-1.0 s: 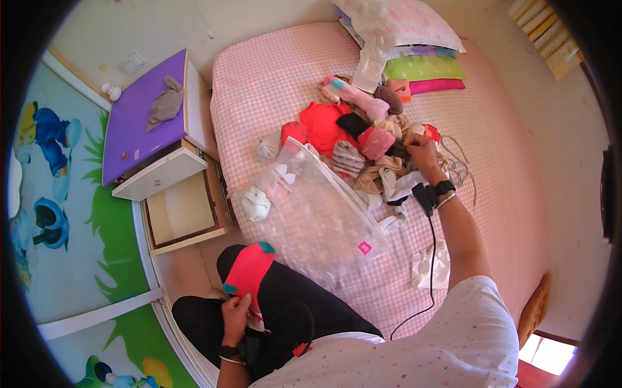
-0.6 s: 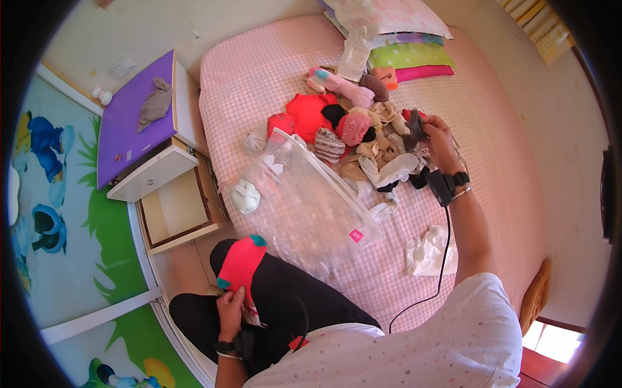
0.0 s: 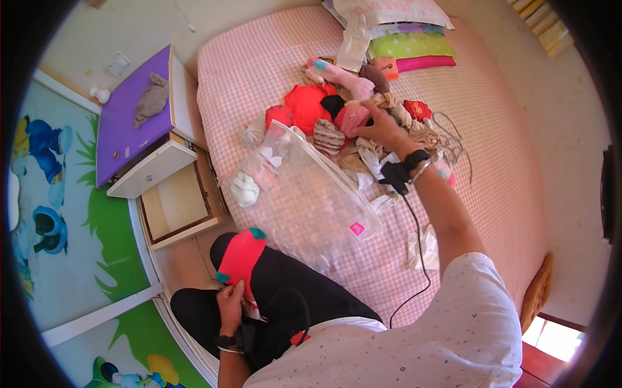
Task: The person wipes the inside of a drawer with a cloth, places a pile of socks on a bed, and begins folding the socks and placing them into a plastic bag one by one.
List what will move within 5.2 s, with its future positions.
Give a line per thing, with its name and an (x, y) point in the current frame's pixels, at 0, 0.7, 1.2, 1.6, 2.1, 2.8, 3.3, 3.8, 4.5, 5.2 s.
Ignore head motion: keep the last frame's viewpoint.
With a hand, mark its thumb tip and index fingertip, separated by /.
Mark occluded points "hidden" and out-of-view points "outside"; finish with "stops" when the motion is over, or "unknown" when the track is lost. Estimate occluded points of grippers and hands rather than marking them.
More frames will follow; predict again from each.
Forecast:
fluffy pink sock with teal patch: (340, 77) (340, 77) (327, 74) (391, 87) (432, 101) (482, 147) (467, 166) stops
fluffy pink sock with teal patch: (444, 173) (444, 173) (444, 173) (444, 173) (444, 173) (444, 173) (442, 173) (486, 171) (468, 187) (468, 187)
clear plastic zip bag: (306, 196) (306, 196) (306, 196) (306, 196) (306, 196) (306, 196) (306, 196) (306, 196) (299, 194) (273, 205)
folded dusty pink socks: (352, 118) (306, 114) stops
right hand: (359, 129)/(364, 106) (358, 80)/(367, 66) (334, 86)/(338, 72) (414, 101)/(413, 95) (443, 123)/(441, 112) (485, 158)/(483, 150) (437, 174)/(442, 163) (496, 171)/(496, 170) (342, 198)/(341, 186) (317, 222)/(307, 222)

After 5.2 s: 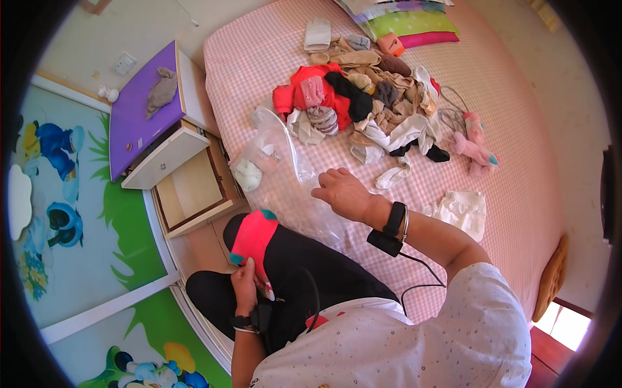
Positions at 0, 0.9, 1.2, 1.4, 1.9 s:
clear plastic zip bag: (287, 182) (302, 181) stops
long white sock: (401, 133) (420, 135) (446, 135) (469, 134) hidden
beige stockings: (394, 115) (404, 114) (434, 140) (449, 139) (429, 171)
right hand: (330, 196)/(321, 196) (394, 149)/(387, 130) (445, 142)/(439, 135) (463, 137)/(462, 126) (433, 149)/(430, 142)

